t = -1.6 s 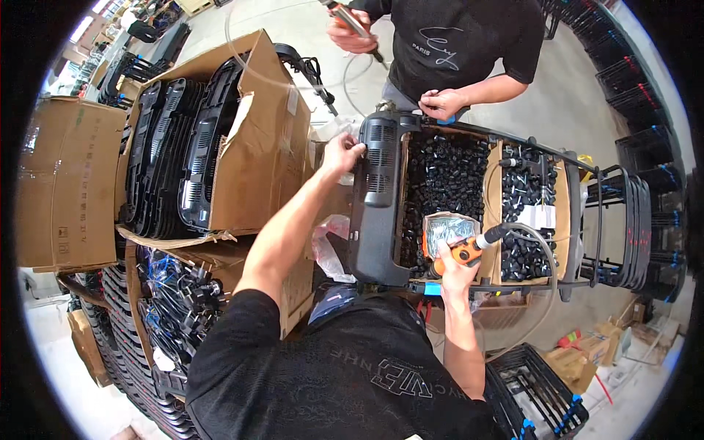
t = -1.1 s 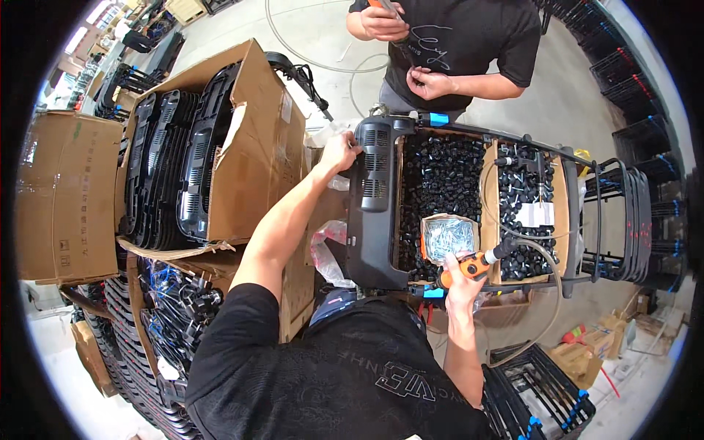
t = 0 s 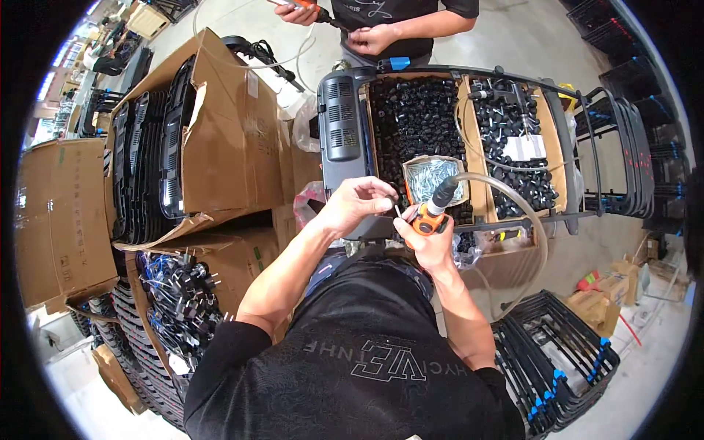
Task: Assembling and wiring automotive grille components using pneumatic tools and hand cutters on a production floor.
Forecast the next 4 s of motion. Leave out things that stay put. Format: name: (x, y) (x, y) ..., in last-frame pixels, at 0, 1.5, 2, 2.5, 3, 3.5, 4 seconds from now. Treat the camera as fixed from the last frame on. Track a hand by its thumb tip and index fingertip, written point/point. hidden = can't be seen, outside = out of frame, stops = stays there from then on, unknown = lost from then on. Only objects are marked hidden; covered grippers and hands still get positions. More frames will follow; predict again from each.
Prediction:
orange pneumatic screwdriver: (431, 217) (431, 216) (468, 254) (467, 269) (438, 192) (362, 186) (371, 201)
small silver screw: (397, 209) hidden hidden hidden hidden (331, 210) (334, 219)
left hand: (388, 202)/(392, 191) (340, 203)/(332, 191) (320, 141)/(318, 134) (339, 129)/(337, 129) (305, 159)/(313, 158) (315, 214)/(328, 210) (320, 219)/(335, 218)
right hand: (398, 222)/(406, 218) (407, 215)/(418, 211) (452, 239)/(462, 238) (449, 260)/(458, 259) (424, 176)/(422, 174) (357, 172)/(346, 163) (362, 190)/(353, 181)

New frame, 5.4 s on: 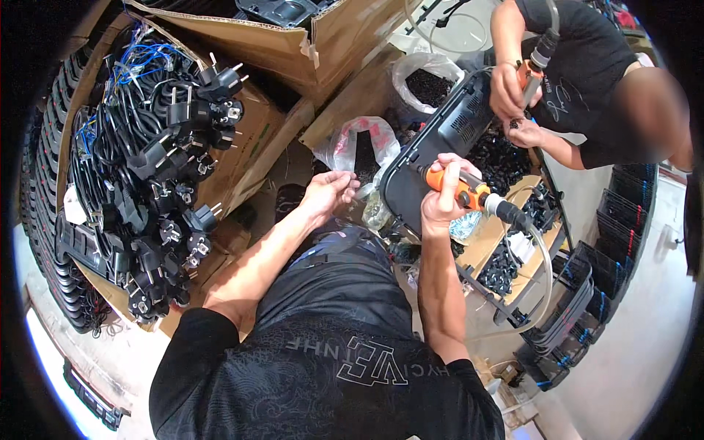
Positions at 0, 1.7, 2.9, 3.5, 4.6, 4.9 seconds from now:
orange pneumatic screwdriver: (471, 192) (393, 321) hidden hidden hidden hidden
black tubular metal frame with blue tabs: hidden hidden (415, 398) (420, 351) (579, 203) (504, 233)
left hand: (347, 176)/(354, 177) (374, 66)/(376, 70) (412, 429)/(412, 426) (379, 331)/(386, 325) (488, 90)/(480, 78) (409, 123)/(410, 138)
right hand: (450, 164)/(459, 161) (391, 311)/(392, 318) (271, 340)/(270, 339) (382, 377)/(391, 382) (599, 385)/(592, 391) (489, 301)/(492, 304)

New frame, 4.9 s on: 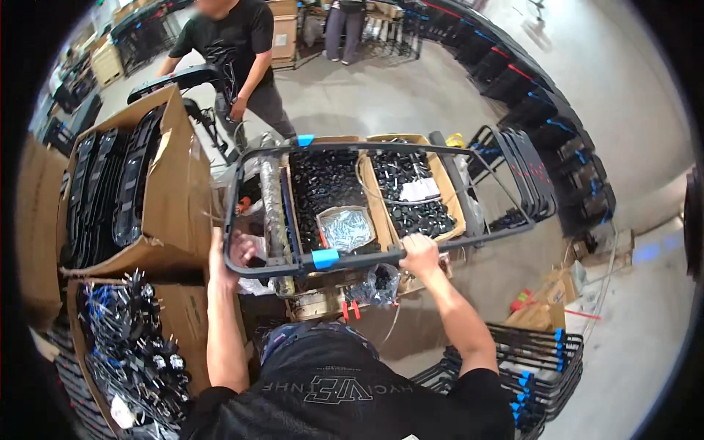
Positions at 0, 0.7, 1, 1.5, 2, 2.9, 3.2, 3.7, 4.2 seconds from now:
black power cord with colored wire ends: hidden hidden hidden (108, 340) (196, 362) (427, 271) (435, 303) (428, 343) (440, 333)
left hand: (224, 230)/(237, 234) (267, 259)/(260, 265) (197, 248)/(190, 249) (93, 323)/(88, 324) (176, 360)/(180, 340) (424, 281)/(421, 279) (428, 309)/(420, 317) (392, 334)/(404, 318) (442, 312)/(448, 294)
right hand: (407, 248)/(408, 247) (396, 277)/(402, 277) (383, 289)/(389, 288) (367, 286)/(373, 283) (344, 282)/(347, 278) (464, 243)/(450, 249) (493, 276)/(488, 278) (513, 315)/(500, 316) (445, 333)/(433, 333)

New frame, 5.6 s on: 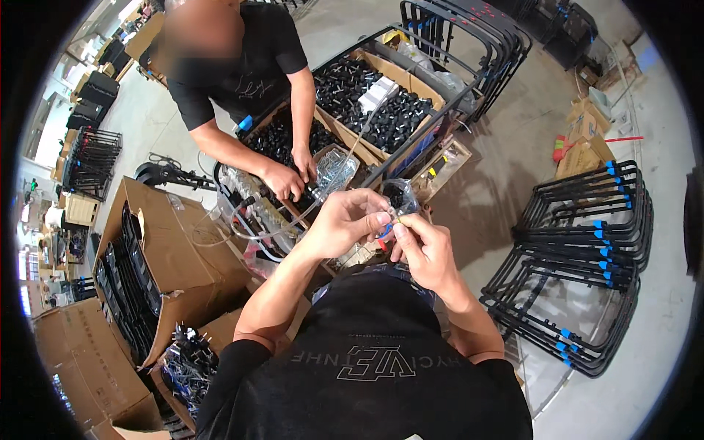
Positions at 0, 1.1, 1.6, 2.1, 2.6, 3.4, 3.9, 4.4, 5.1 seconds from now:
black power cord with colored wire ends: (394, 236) (323, 283) (315, 265) (312, 263) (309, 259) stops
left hand: (388, 218)/(388, 214) (312, 266)/(314, 270) (297, 258)/(292, 249) (299, 255)/(294, 249) (298, 256)/(297, 244) (300, 254)/(298, 244) stops
right hand: (398, 228)/(393, 230) (318, 273)/(318, 280) (311, 258)/(311, 265) (309, 257)/(311, 263) (305, 257)/(310, 263) (307, 253)/(311, 261) (309, 253)/(311, 259) stops

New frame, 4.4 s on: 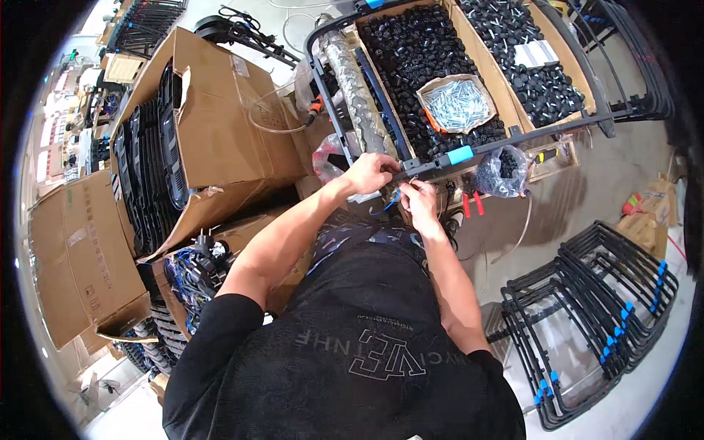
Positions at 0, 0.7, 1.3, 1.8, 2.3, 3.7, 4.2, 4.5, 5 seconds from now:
black power cord with colored wire ends: (400, 192) (404, 193) (404, 194) (403, 194) (410, 204) (402, 201) (409, 198) stops
left hand: (388, 177)/(396, 168) (391, 178)/(398, 170) (390, 178)/(397, 171) (401, 170)/(400, 167) (393, 153)/(388, 151) (395, 185)/(406, 193) stops
right hand: (401, 184)/(402, 193) (405, 182)/(405, 188) (405, 181)/(405, 188) (403, 188)/(402, 190) (414, 223)/(421, 224) (464, 184)/(461, 181) (500, 160)/(499, 153) (499, 159)/(501, 156) (505, 158)/(509, 154)

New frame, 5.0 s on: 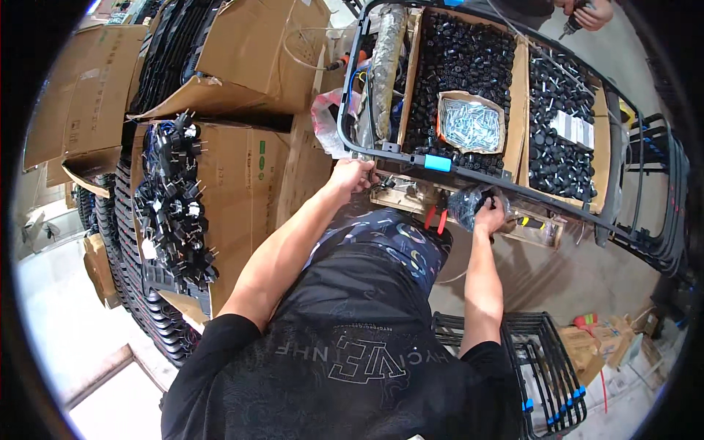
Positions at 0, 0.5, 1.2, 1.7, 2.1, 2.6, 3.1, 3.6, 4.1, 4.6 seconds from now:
red-handled pliers: (437, 217) (437, 217) (437, 217) (437, 217) (437, 217) (437, 217) (437, 217) (444, 218) (410, 229) (404, 218)
small black cord clip: (491, 202) hidden hidden (379, 180) (380, 182) (377, 182) (374, 185) (374, 184) (373, 180) (376, 177)
left hand: (371, 163)/(373, 171) (374, 176)/(378, 177) (376, 179)/(373, 184) (380, 168)/(378, 173) (375, 179)/(376, 172) (373, 179)/(374, 177) (371, 184)/(375, 183) (366, 181)/(372, 180) (365, 176)/(371, 176) (365, 172)/(372, 169)
right hand: (489, 198)/(496, 198) (401, 181)/(399, 179) (373, 187)/(372, 179) (376, 188)/(379, 181) (377, 187)/(376, 179) (374, 186)/(376, 180) (378, 193)/(387, 185) (426, 226)/(435, 226) (400, 241)/(396, 235) (383, 237)/(391, 215)

